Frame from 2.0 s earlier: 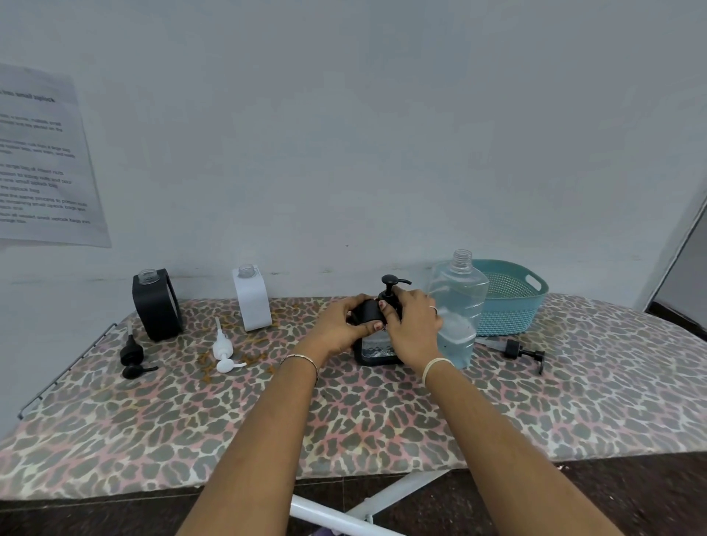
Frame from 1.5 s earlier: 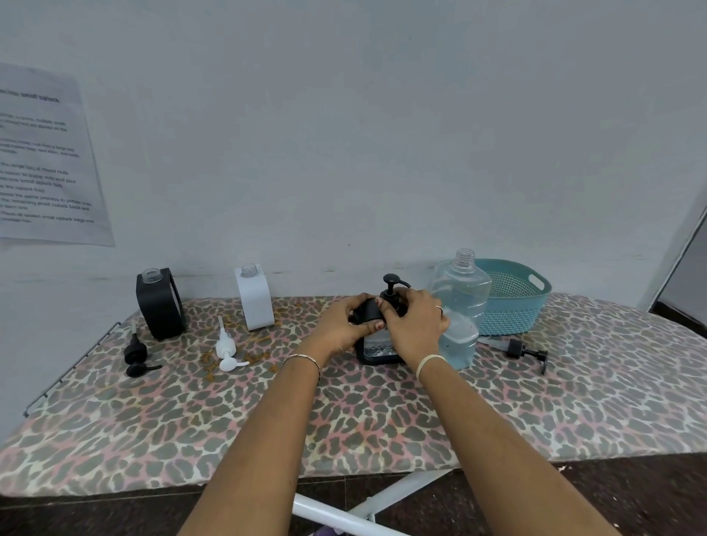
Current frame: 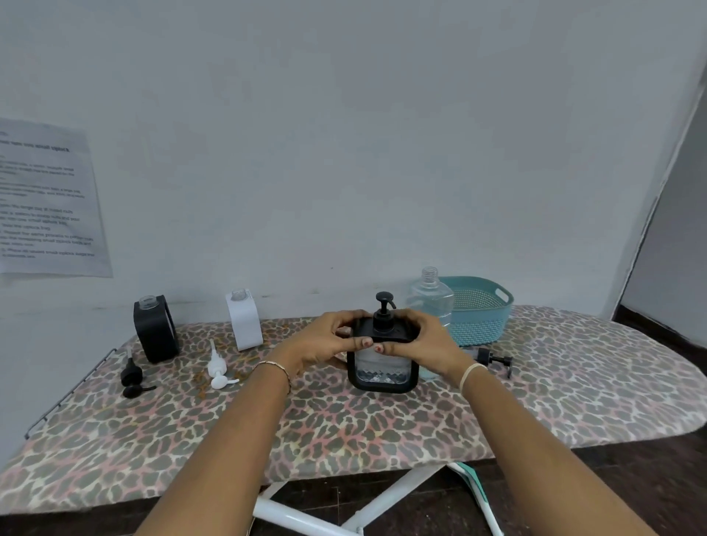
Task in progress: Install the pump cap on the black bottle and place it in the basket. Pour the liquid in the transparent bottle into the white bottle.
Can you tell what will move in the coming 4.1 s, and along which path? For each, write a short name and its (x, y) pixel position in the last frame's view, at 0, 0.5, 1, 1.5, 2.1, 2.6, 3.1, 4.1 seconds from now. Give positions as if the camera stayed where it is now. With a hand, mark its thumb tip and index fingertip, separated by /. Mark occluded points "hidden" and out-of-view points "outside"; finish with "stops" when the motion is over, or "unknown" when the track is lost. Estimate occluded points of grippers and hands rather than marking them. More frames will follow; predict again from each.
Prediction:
black pump dispenser bottle: (383, 355) (479, 345) (502, 300) (482, 275) (475, 299) stops
large transparent bottle: (430, 309) (430, 309) (430, 323) (402, 312) stops
left hand: (373, 340)/(375, 315) (434, 314)/(413, 297) (458, 326)/(410, 287) (418, 314)/(384, 275) (417, 316)/(388, 275) (416, 319)/(387, 277) (416, 321)/(374, 286) (225, 323)/(219, 317)
right hand: (376, 350)/(384, 318) (476, 335)/(488, 309) (498, 279)/(518, 265) (481, 252)/(499, 243) (467, 285)/(488, 284) (470, 287)/(493, 292) (468, 286)/(494, 280) (259, 333)/(277, 310)

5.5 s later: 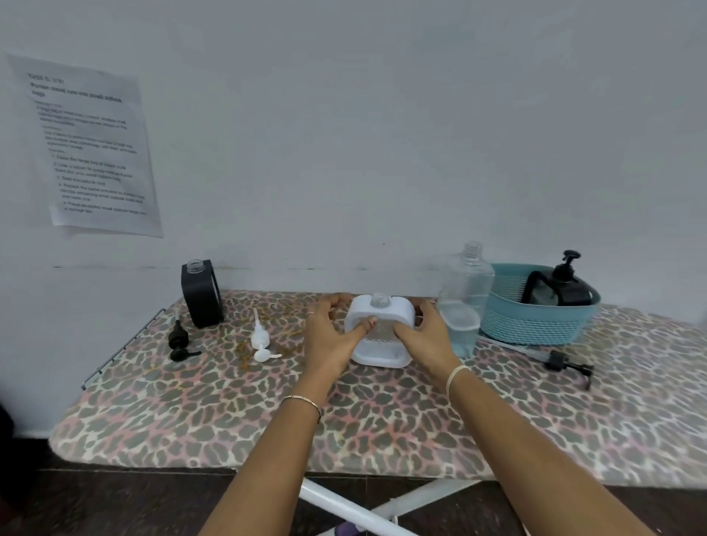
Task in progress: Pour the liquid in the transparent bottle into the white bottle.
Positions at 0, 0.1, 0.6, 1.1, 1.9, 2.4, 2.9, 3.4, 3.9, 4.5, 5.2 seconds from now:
left hand: (374, 316)/(348, 297) (385, 314)/(363, 298) (398, 315)/(385, 300) (402, 308)/(386, 301) (407, 311)/(385, 298) stops
right hand: (395, 326)/(400, 303) (398, 329)/(404, 309) (400, 329)/(408, 305) (453, 307)/(493, 293) (443, 301)/(470, 280) (460, 327)/(452, 272) (467, 317)/(444, 268) (466, 310)/(440, 266) (465, 304)/(438, 262) stops

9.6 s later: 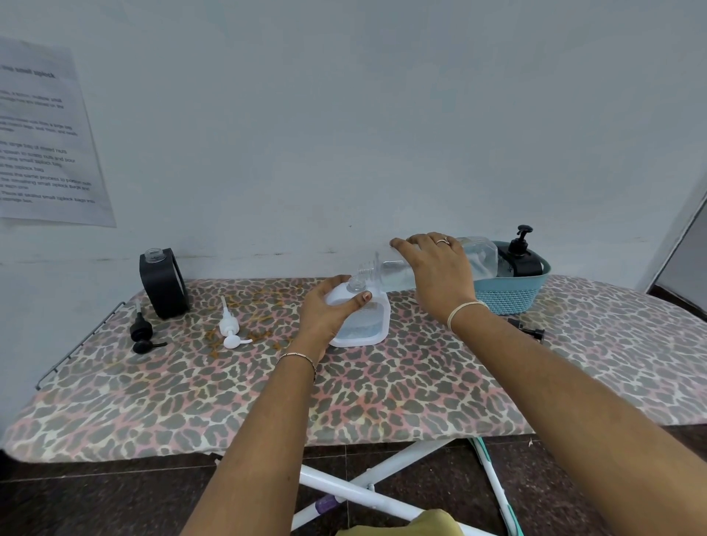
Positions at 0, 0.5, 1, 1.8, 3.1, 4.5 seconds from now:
large transparent bottle: (428, 266) (427, 265) (426, 265) (427, 265) (431, 273) (416, 282)
left hand: (372, 292)/(353, 278) (371, 292)/(351, 276) (371, 292)/(350, 278) (371, 292)/(351, 277) (370, 291)/(350, 277) (343, 291)/(350, 297)
right hand: (429, 273)/(399, 237) (427, 273)/(398, 238) (429, 272)/(398, 237) (428, 271)/(398, 238) (430, 282)/(406, 242) (389, 286)/(430, 264)

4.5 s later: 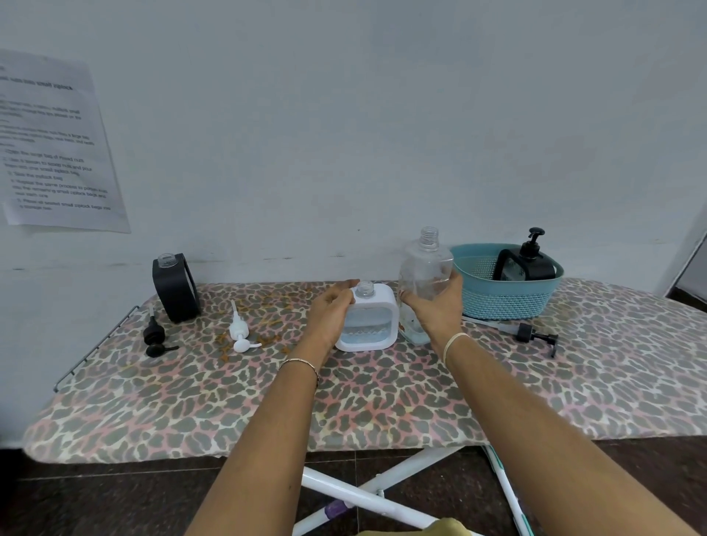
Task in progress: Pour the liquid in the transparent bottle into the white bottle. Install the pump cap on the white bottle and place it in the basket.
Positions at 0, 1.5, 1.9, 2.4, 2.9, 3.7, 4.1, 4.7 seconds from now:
white pump cap: (239, 330) (246, 341) (276, 293) (331, 221) (345, 218) (367, 262) (367, 279) (364, 283)
left hand: (351, 295)/(358, 302) (232, 340)/(254, 312) (267, 302)/(274, 275) (337, 222)/(334, 212) (348, 215)/(347, 208) (379, 264)/(362, 255) (372, 286)/(365, 271) (359, 297)/(348, 280)
right hand: (398, 290)/(439, 268) (327, 334)/(403, 305) (328, 333)/(403, 305) (336, 336)/(404, 308) (336, 333)/(401, 308) (336, 332)/(401, 307) (338, 332)/(401, 307) (368, 297)/(392, 273)

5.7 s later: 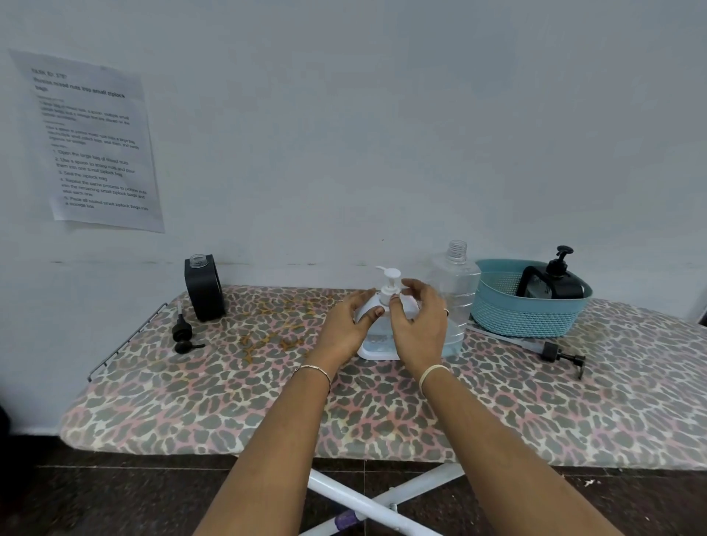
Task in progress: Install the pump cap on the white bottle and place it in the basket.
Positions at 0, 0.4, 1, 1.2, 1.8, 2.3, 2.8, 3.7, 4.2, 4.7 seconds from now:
white dispenser bottle: (386, 328) (385, 328) (384, 328) (384, 328) (377, 330) (377, 330) (376, 330) (377, 330) (380, 342) (486, 332)
white pump cap: (390, 291) (390, 291) (389, 291) (388, 290) (382, 291) (379, 291) (380, 292) (380, 291) (383, 302) (487, 281)
left hand: (383, 307)/(373, 288) (382, 305)/(374, 288) (381, 306)/(373, 288) (380, 306)/(373, 287) (377, 316)/(366, 290) (376, 310)/(369, 293) (377, 315)/(366, 292) (377, 315)/(361, 292) (380, 334)/(360, 309) (493, 324)/(463, 296)
right hand: (395, 295)/(405, 281) (385, 292)/(392, 280) (382, 292)/(392, 282) (387, 292)/(392, 280) (375, 294)/(387, 282) (377, 299)/(379, 293) (371, 298)/(381, 286) (376, 296)/(386, 288) (398, 303)/(407, 288) (540, 294)/(530, 298)

